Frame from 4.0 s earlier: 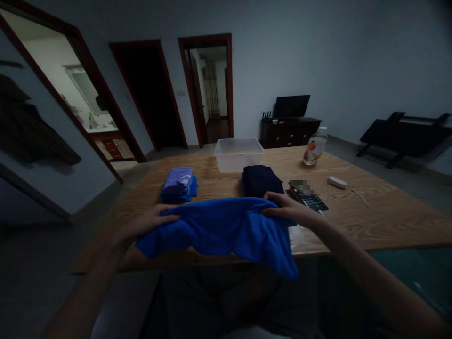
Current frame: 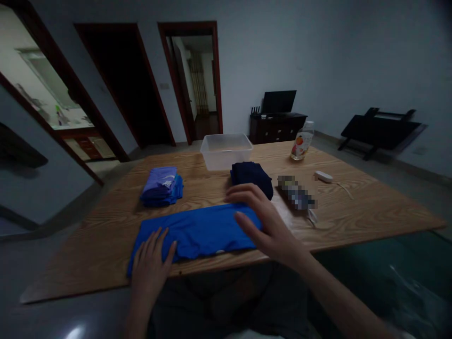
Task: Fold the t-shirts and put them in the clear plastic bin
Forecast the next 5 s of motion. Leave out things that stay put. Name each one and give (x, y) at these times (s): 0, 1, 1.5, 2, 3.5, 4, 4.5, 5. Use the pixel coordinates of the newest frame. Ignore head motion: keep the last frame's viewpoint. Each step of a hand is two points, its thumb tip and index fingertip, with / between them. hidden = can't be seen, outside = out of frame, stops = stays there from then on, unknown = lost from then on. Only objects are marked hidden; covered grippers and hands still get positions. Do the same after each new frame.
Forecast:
blue t-shirt with chest logos: (200, 233) (215, 230) (215, 230) (215, 230) (215, 230) (212, 229) (212, 231) (205, 168)
stack of folded purple and blue shirts: (162, 186) (167, 181) (167, 179) (167, 179) (176, 171) (166, 173) stops
folded navy clothes: (252, 177) (260, 172) (260, 168) (262, 167) (243, 163) stops
clear plastic bin: (227, 152) (227, 152) (227, 152) (215, 150) (206, 152) stops
left hand: (173, 242)/(167, 229) (183, 190)/(175, 174) (221, 163)/(218, 146) (202, 156)/(204, 156) (173, 167)/(168, 167) (172, 224)/(172, 212) (170, 220)/(170, 216) (154, 173)/(156, 171)

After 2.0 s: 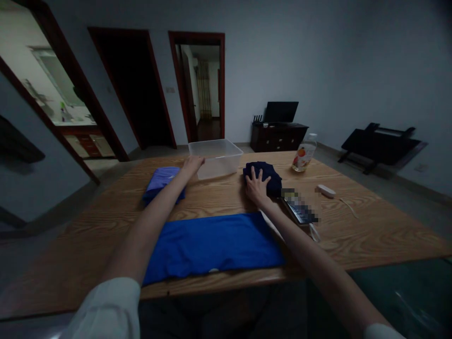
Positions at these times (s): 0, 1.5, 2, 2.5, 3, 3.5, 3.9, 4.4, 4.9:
blue t-shirt with chest logos: (214, 245) (214, 245) (206, 243) (206, 247) (203, 178) (209, 227) (210, 224) (211, 223) (212, 238)
stack of folded purple and blue shirts: (162, 184) (173, 178) (160, 184) stops
folded navy clothes: (263, 179) (243, 174) (244, 180) stops
clear plastic bin: (215, 158) (205, 161) stops
left hand: (201, 163)/(203, 163) (171, 172)/(166, 172) (164, 235)/(165, 220) (162, 231)/(163, 225) (148, 180)/(150, 177) (161, 251)/(163, 243) (188, 203)/(186, 190) (185, 181)/(186, 182) (174, 222)/(177, 224)
right hand: (247, 186)/(246, 177) (241, 165)/(250, 161) (248, 231)/(244, 215) (249, 216)/(249, 215) (264, 170)/(262, 170) (259, 229)/(254, 227) (231, 198)/(233, 189) (242, 178)/(240, 177) (262, 214)/(256, 218)

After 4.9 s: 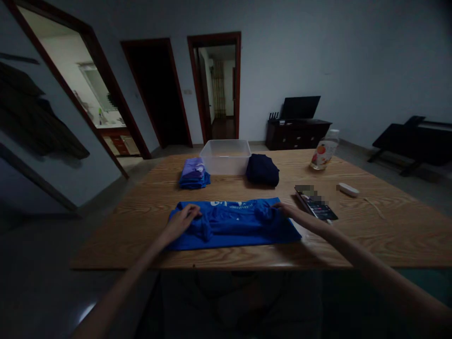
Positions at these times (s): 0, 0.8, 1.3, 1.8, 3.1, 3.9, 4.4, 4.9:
blue t-shirt with chest logos: (232, 224) (232, 217) (228, 241) (259, 291) (224, 251) (220, 251) stops
left hand: (199, 208)/(200, 211) (194, 199)/(198, 198) unknown
right hand: (278, 205)/(272, 210) (274, 195)/(272, 198) (315, 232)/(307, 219) (325, 214)/(315, 211) (268, 208)/(268, 201) (293, 221)/(291, 225) (280, 223)/(290, 215) (298, 210)/(294, 209)

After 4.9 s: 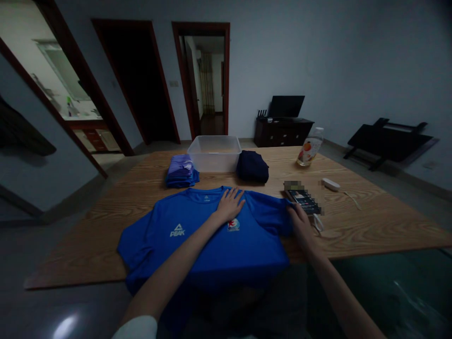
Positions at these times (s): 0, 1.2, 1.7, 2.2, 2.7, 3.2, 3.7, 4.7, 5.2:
blue t-shirt with chest logos: (210, 250) (213, 249) (214, 247) (213, 249) (212, 249) (212, 248) (220, 238) (211, 243) (212, 243)
left hand: (245, 200)/(243, 191) (208, 203)/(206, 192) unknown
right hand: (287, 206)/(284, 205) (254, 229)/(255, 212) (250, 210)/(252, 199) (259, 214)/(261, 201) (243, 208)/(243, 197) (232, 190)/(233, 190) (243, 182)/(239, 181) (268, 198)/(266, 191) (272, 200)/(276, 199)

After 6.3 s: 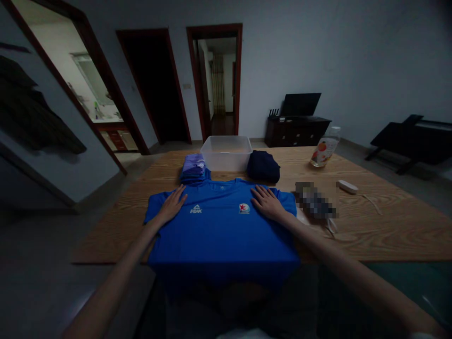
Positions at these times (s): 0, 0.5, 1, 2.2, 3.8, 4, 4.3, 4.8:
left hand: (185, 197)/(185, 189) (157, 285)/(156, 281) (149, 286)/(153, 285) (156, 259)/(147, 258) (149, 209)/(149, 209) unknown
right hand: (253, 202)/(252, 192) (283, 290)/(282, 275) (288, 282)/(286, 282) (265, 226)/(263, 211) (269, 215)/(267, 204) (267, 213)/(265, 203) (251, 202)/(252, 192) (239, 196)/(240, 186)

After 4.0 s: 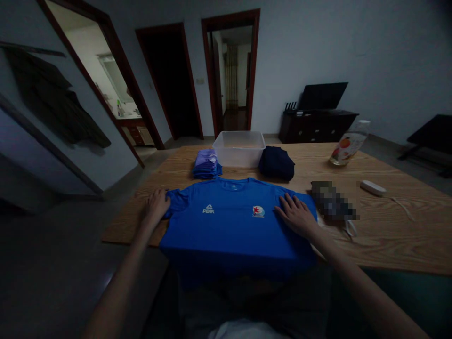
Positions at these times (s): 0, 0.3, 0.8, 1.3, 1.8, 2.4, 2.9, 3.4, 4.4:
right hand: (277, 209)/(276, 199) (262, 197)/(263, 187) (249, 191)/(251, 181) (250, 182)/(250, 175) (252, 180)/(249, 178) (252, 177)/(250, 176) (267, 188)/(266, 188) (313, 228)/(318, 230) (309, 215)/(309, 210)

